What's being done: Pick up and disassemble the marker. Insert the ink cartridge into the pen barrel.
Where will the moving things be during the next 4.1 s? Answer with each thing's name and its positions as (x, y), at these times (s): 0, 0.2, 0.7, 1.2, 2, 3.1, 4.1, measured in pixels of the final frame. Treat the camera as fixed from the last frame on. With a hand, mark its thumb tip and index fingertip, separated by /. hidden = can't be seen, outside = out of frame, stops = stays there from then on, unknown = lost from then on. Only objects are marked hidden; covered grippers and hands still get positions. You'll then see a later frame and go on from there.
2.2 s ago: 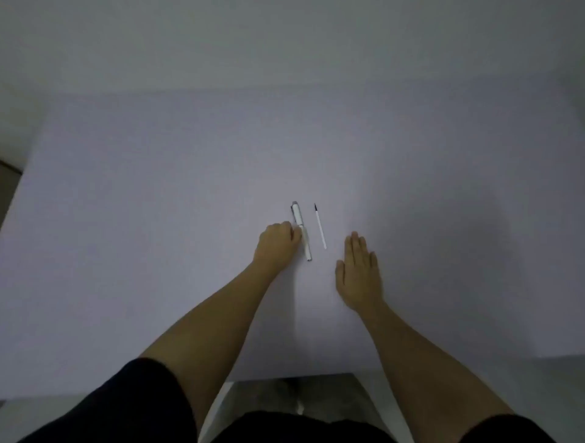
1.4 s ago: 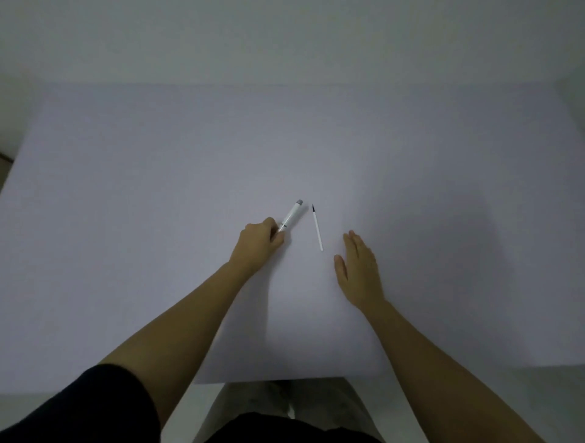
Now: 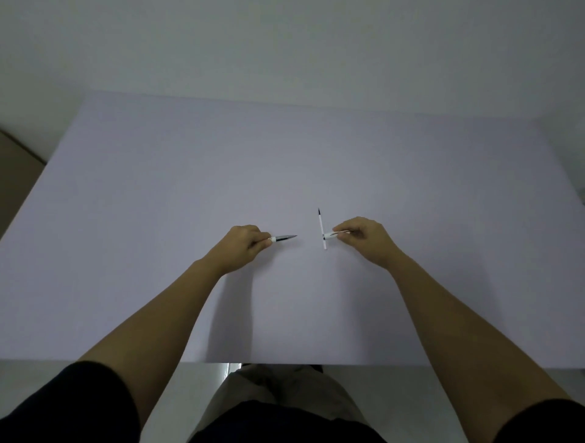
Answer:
white pen barrel: (271, 240) (274, 238) (283, 227) (285, 224) (295, 221) stops
metal pen tip section: (285, 237) (288, 234) (297, 222) (299, 220) (306, 220) (307, 221) (303, 224)
left hand: (270, 239)/(261, 251) (274, 237)/(266, 250) (283, 227)/(279, 236) (285, 224)/(280, 233) (295, 221)/(282, 233) (290, 220)/(288, 225) (290, 223)/(287, 227)
right hand: (340, 235)/(334, 230) (343, 240)/(344, 231) (337, 238)/(343, 228) (342, 217)/(342, 215) (304, 224)/(309, 228) (306, 225)/(305, 219) (302, 223)/(303, 223)

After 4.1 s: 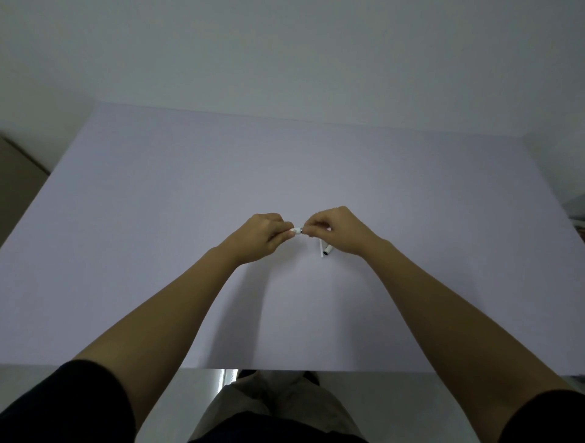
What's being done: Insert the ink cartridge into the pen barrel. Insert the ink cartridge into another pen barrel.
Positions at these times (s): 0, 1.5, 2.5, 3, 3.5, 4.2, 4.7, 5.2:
white pen barrel: (293, 231) (292, 226) (286, 232) (293, 228) (297, 224) (289, 236) (287, 238) (281, 227)
metal pen tip section: (304, 230) (306, 222) (339, 250) (337, 244) stops
white ink cartridge: (321, 246) (321, 246) (321, 246) (321, 246) (321, 246) (321, 246) (321, 246) (319, 231)
dark translucent ink cartridge: hidden hidden (301, 225) (307, 220) (313, 209) (355, 237) (351, 244) hidden
left hand: (292, 230)/(289, 234) (291, 225)/(292, 227) (282, 230)/(294, 229) (291, 226)/(301, 223) (295, 224)/(303, 216) (284, 237)/(290, 230) (283, 239)/(289, 231) (277, 223)/(282, 214)
right hand: (303, 230)/(304, 230) (308, 219)/(310, 220) (336, 245)/(346, 245) (331, 221)/(331, 226) (317, 205)/(314, 208) (354, 233)/(357, 237) (355, 228)/(358, 233) (316, 224)/(324, 222)

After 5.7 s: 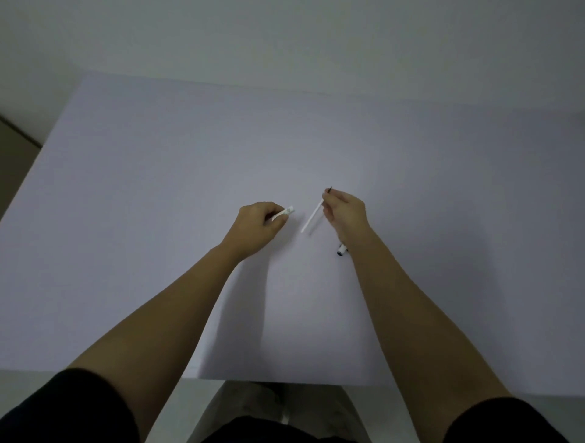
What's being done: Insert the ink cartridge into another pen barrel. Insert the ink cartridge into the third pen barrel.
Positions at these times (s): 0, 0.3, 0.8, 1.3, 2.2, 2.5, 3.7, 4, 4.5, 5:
white pen barrel: (282, 214) (293, 212) (295, 209) (296, 212) (299, 202) (299, 202) (294, 213) (292, 218) stops
metal pen tip section: (353, 248) (353, 248) (353, 248) (353, 248) (353, 248) (353, 248) (350, 225) (341, 211) (331, 218) (320, 219)
white ink cartridge: (315, 211) (340, 196) (336, 200) (338, 198) (320, 195) (320, 194) (315, 210) (313, 218) (314, 222) hidden
left hand: (285, 213)/(283, 220) (292, 215)/(296, 217) (293, 213)/(298, 218) (293, 215)/(301, 214) (295, 206)/(303, 207) (296, 206)/(304, 207) (290, 218)/(298, 218) stops
right hand: (323, 196)/(323, 193) (354, 190)/(358, 186) (350, 191)/(356, 186) (354, 190)/(360, 184) (358, 213)/(359, 209) (352, 248)/(363, 236) (346, 229)/(349, 227) (345, 218)/(340, 209) (335, 220)/(330, 213) (315, 224)/(318, 212)

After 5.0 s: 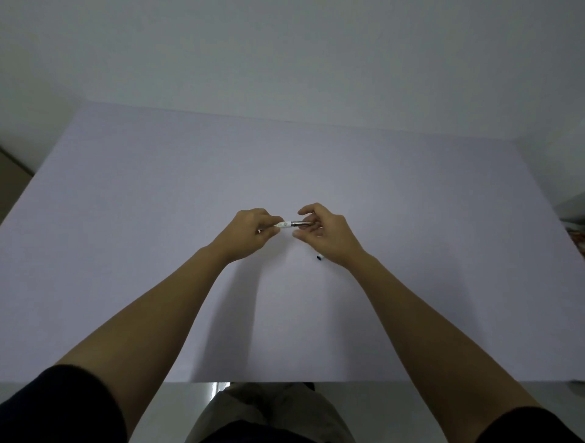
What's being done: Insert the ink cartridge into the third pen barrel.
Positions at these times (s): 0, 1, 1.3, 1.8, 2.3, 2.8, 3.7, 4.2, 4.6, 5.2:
white pen barrel: (280, 225) (286, 223) (287, 223) (289, 222) (290, 220) (291, 220) (292, 221) (293, 222) (291, 220) (287, 218)
left hand: (276, 226)/(284, 223) (280, 224)/(287, 222) (282, 224)/(289, 221) (284, 223)/(290, 221) (285, 222)/(292, 218) (287, 221)/(293, 218) (287, 223)/(291, 219) (287, 223)/(291, 218) (286, 223)/(290, 219) (282, 221)/(286, 217)
right hand: (298, 228)/(300, 217) (306, 223)/(304, 222) (309, 222)/(307, 220) (307, 221)/(306, 220) (306, 221)/(306, 216) (310, 215)/(306, 218) (310, 216)/(307, 223) (309, 219)/(306, 222) (307, 220)/(304, 215) (325, 206)/(313, 207)

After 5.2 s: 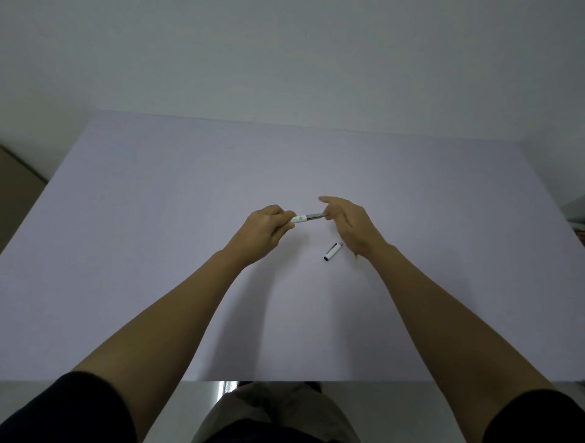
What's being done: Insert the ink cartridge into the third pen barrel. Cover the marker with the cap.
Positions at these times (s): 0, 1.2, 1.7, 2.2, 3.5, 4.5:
white pen barrel: (295, 219) (280, 223) (278, 219) (290, 222) (291, 254) (287, 256)
white pen cap with clip: (333, 251) (317, 216) (318, 215) (308, 220) (300, 236) (287, 236)
metal pen tip section: (315, 216) (300, 220) (298, 215) hidden hidden hidden
dark translucent ink cartridge: (356, 256) hidden hidden hidden (352, 252) (310, 245)
left hand: (291, 222)/(294, 218) (276, 226)/(279, 224) (275, 221)/(278, 219) (285, 224)/(288, 221) (292, 256)/(284, 267) (291, 249)/(280, 254)
right hand: (332, 207)/(320, 208) (319, 220)/(319, 213) (322, 219)/(321, 211) (314, 223)/(312, 216) (357, 257)/(354, 258) (316, 245)/(318, 247)

